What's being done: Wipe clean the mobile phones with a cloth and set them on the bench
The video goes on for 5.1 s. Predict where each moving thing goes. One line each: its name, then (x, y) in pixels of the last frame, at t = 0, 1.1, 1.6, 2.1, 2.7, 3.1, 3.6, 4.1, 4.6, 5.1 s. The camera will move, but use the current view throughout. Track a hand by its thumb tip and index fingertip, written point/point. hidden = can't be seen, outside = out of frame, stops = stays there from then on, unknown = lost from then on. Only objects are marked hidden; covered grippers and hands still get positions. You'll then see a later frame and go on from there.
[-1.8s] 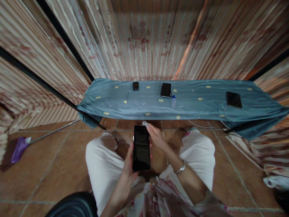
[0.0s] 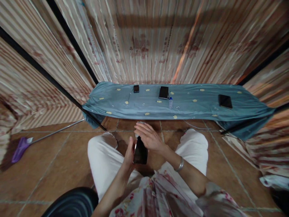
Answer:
foldable phone with checkered case: (140, 151) (137, 135) (133, 130) (136, 130) (139, 130) (140, 141) (140, 137) (137, 134) (136, 129) (139, 129)
small grey cleaning cloth: (137, 134) (145, 129) (141, 139) (131, 136) (134, 131) (135, 120) (142, 121) (133, 128) (132, 141) (135, 132)
left hand: (134, 136)/(142, 134) (130, 130)/(137, 127) (127, 127)/(135, 122) unknown
right hand: (141, 136)/(132, 134) (146, 135)/(143, 124) (145, 145)/(139, 138) (134, 140)/(129, 135) (140, 137)/(132, 129) (141, 126)/(135, 118) (146, 127)/(141, 120) (138, 134)/(131, 126) (137, 147)/(130, 138) (142, 139)/(134, 130)

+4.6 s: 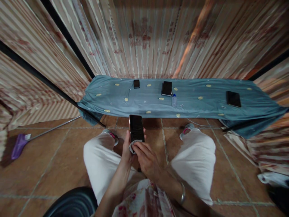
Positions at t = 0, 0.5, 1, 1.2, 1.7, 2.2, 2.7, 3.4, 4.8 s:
foldable phone with checkered case: (137, 131) (140, 132) (140, 132) (137, 130) (135, 132) (143, 139) (143, 142) (141, 147) (135, 137)
small grey cleaning cloth: (133, 146) (137, 137) (135, 139) (131, 149) (140, 144) (149, 123) (151, 123) (143, 137) (139, 151)
left hand: (130, 130)/(139, 130) (134, 130)/(141, 133) (133, 131)/(143, 131) (129, 129)/(140, 125) (127, 129)/(138, 123) (136, 134)/(143, 129) (135, 137)/(141, 132) (131, 138)/(136, 132) (127, 127)/(134, 125)
right hand: (139, 154)/(130, 144) (144, 144)/(135, 135) (142, 147)/(134, 138) (138, 157)/(130, 147) (149, 152)/(141, 143) (153, 128)/(147, 121) (150, 121)/(146, 118) (151, 141)/(144, 134) (146, 150)/(138, 146)

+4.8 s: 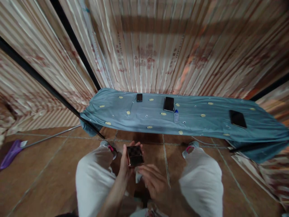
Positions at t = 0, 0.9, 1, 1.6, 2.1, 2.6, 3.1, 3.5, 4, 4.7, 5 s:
foldable phone with checkered case: (135, 156) (146, 154) (145, 151) (161, 132) (170, 102) stops
small grey cleaning cloth: (138, 176) (156, 150) (157, 160) (170, 124) (177, 107) (171, 111) (164, 116) (158, 120) (145, 128) stops
clear spray bottle with blue cap: (176, 116) (176, 116) (176, 116) (176, 116) (176, 116) (176, 116) (176, 116) (176, 116) (176, 116) (172, 125) (155, 136)
left hand: (128, 144)/(135, 142) (139, 140)/(139, 135) (139, 137)/(139, 134) (156, 128)/(151, 123) (154, 139)/(154, 137) (151, 141)/(152, 140) (151, 141)/(152, 139) (148, 134)/(150, 135) (143, 125)/(144, 129) (143, 127)/(144, 126) (141, 125)/(142, 126)
right hand: (146, 176)/(138, 170) (155, 147)/(152, 143) (157, 149)/(150, 151) unknown

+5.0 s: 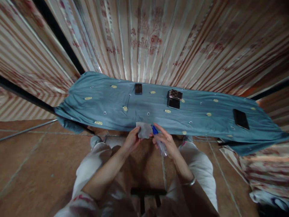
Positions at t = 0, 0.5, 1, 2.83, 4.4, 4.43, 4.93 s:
small grey cleaning cloth: (144, 130) (143, 133) (143, 132) (162, 135) (161, 182) (162, 182) (172, 179)
clear spray bottle with blue cap: (160, 142) (153, 137) (156, 134) (169, 113) stops
small black phone: (138, 89) (138, 89) (138, 89) hidden (150, 200) (150, 202) (151, 200)
right hand: (156, 136)/(154, 123) (150, 137)/(147, 126) (152, 137)/(153, 123) (167, 129)/(159, 128) (160, 199)/(155, 175) (161, 201)/(156, 175) (180, 186)/(169, 165)

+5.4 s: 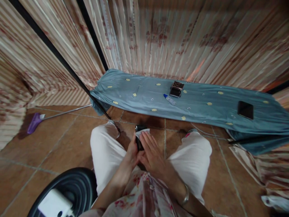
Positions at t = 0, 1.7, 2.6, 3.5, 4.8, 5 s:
small grey cleaning cloth: (141, 133) (142, 135) (144, 137) (142, 142) (137, 146) (139, 148)
small black phone: (140, 137) (142, 141) (143, 146) (135, 135) (140, 138) (141, 138)
left hand: (138, 143)/(140, 135) (141, 138)/(142, 135) (143, 139)/(148, 142) (128, 130)/(140, 127) unknown
right hand: (139, 154)/(140, 136) (146, 143)/(139, 134) (149, 136)/(142, 133) (146, 147)/(142, 135) (142, 156)/(135, 146) (143, 158)/(137, 147)

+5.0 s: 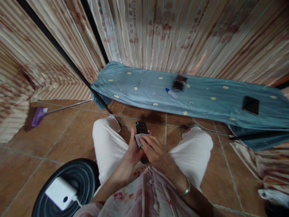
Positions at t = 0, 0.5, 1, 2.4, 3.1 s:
small grey cleaning cloth: (140, 140) (143, 129) (140, 129) (139, 133) (139, 132)
small black phone: (142, 131) (144, 140) hidden (136, 131) (136, 130)
right hand: (144, 150)/(138, 139) (146, 136)/(141, 127) (144, 137)/(138, 127) (140, 140)/(139, 126) (141, 141)/(142, 124)

